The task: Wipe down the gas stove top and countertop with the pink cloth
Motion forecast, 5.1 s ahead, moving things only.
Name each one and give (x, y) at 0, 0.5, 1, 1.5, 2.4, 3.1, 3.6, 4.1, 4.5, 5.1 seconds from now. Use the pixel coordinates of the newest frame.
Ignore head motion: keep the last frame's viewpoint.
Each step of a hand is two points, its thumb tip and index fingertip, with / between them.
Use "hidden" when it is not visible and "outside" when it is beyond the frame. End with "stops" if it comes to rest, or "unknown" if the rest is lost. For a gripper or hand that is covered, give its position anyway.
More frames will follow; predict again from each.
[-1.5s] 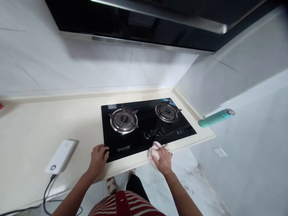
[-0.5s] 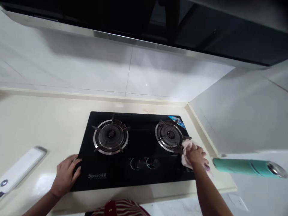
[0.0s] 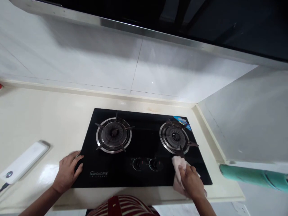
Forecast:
pink cloth: (181, 173) (159, 152) (154, 128) (140, 122) (123, 115) (140, 150) (153, 124) (139, 152) (149, 132) (144, 141)
right hand: (180, 173)/(178, 167) (158, 145)/(158, 145) (156, 120)/(158, 118) (139, 114)/(142, 114) (120, 115)/(120, 110) (135, 152)/(133, 144) (152, 115)/(156, 115) (133, 148)/(134, 141) (150, 124)/(149, 117) (139, 142)/(135, 134)

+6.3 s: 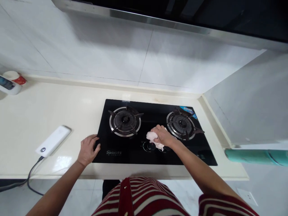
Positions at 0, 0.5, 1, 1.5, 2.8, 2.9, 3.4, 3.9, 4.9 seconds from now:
pink cloth: (155, 139) (145, 141) (151, 133) (170, 143) (154, 140) (155, 141) (146, 179) (183, 163) (179, 160)
right hand: (155, 139)/(150, 132) (137, 154)/(133, 147) (148, 135)/(143, 129) (171, 140)/(168, 133) (155, 138)/(160, 129) (158, 142)/(163, 131) (153, 183)/(150, 169) (180, 161)/(185, 154) (178, 149)/(177, 146)

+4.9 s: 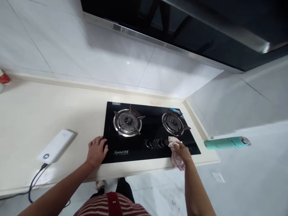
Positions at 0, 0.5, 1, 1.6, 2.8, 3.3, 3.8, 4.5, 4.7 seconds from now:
pink cloth: (176, 152) (158, 148) (140, 144) (166, 187) (130, 148) (131, 174) (175, 161) (116, 162) (147, 157)

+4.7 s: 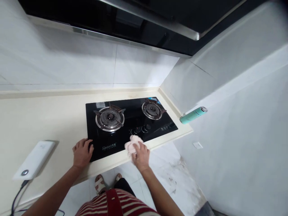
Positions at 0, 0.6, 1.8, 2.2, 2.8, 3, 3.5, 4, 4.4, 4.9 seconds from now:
pink cloth: (134, 146) (174, 134) (142, 155) (123, 166) (78, 192) (78, 184) (80, 177) (105, 158) (109, 150) (85, 157)
left hand: (92, 145)/(92, 141) (92, 145)/(91, 142) (93, 147)/(94, 141) (89, 154)/(92, 150) (67, 173)/(78, 170) (71, 173)/(81, 171) (76, 167)/(81, 162) (90, 158)/(93, 150) (72, 167)/(74, 158) (67, 167)/(67, 156)
right hand: (134, 154)/(133, 145) (174, 132)/(176, 129) (146, 152)/(152, 157) unknown

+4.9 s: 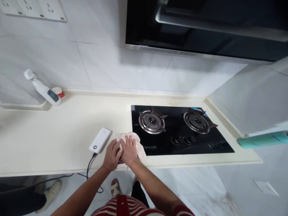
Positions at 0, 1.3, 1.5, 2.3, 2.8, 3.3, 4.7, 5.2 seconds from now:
pink cloth: (130, 148) (139, 139) (136, 129) (190, 162) (156, 167) (119, 171) (121, 147) (122, 118)
white power bank: (100, 140) (100, 140) (100, 140) (100, 140) (100, 140) (100, 140) (92, 147) (86, 150)
left hand: (120, 151)/(119, 142) (123, 152)/(123, 146) (122, 152)/(122, 146) (122, 151)/(122, 146) (123, 152)/(123, 146) (115, 169)/(117, 161) (95, 151)/(92, 144) (90, 153)/(83, 148)
right hand: (120, 150)/(120, 140) (130, 136)/(129, 131) (129, 124)/(130, 120) (188, 159)/(193, 156) (162, 163)/(166, 171) (117, 165)/(112, 164) (121, 152)/(120, 146) (122, 121)/(122, 116)

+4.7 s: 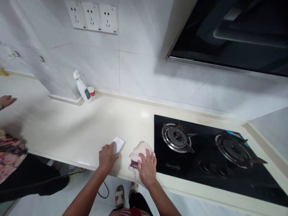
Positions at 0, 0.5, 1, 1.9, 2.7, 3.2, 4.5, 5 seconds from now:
pink cloth: (141, 155) (144, 125) (133, 110) (150, 116) (140, 151) (149, 134) (146, 154) (150, 124)
white power bank: (114, 149) (109, 150) stops
left hand: (115, 153)/(113, 145) (111, 153)/(105, 146) (130, 159)/(128, 147) (130, 155)/(129, 147) (140, 156)/(139, 146) (149, 134)/(149, 129) (154, 159)/(154, 146) (158, 121)/(155, 118)
right hand: (140, 161)/(140, 154) (143, 128)/(144, 123) (128, 111)/(132, 108) (143, 119)/(146, 116) (176, 165)/(172, 161) (178, 164)/(176, 161) stops

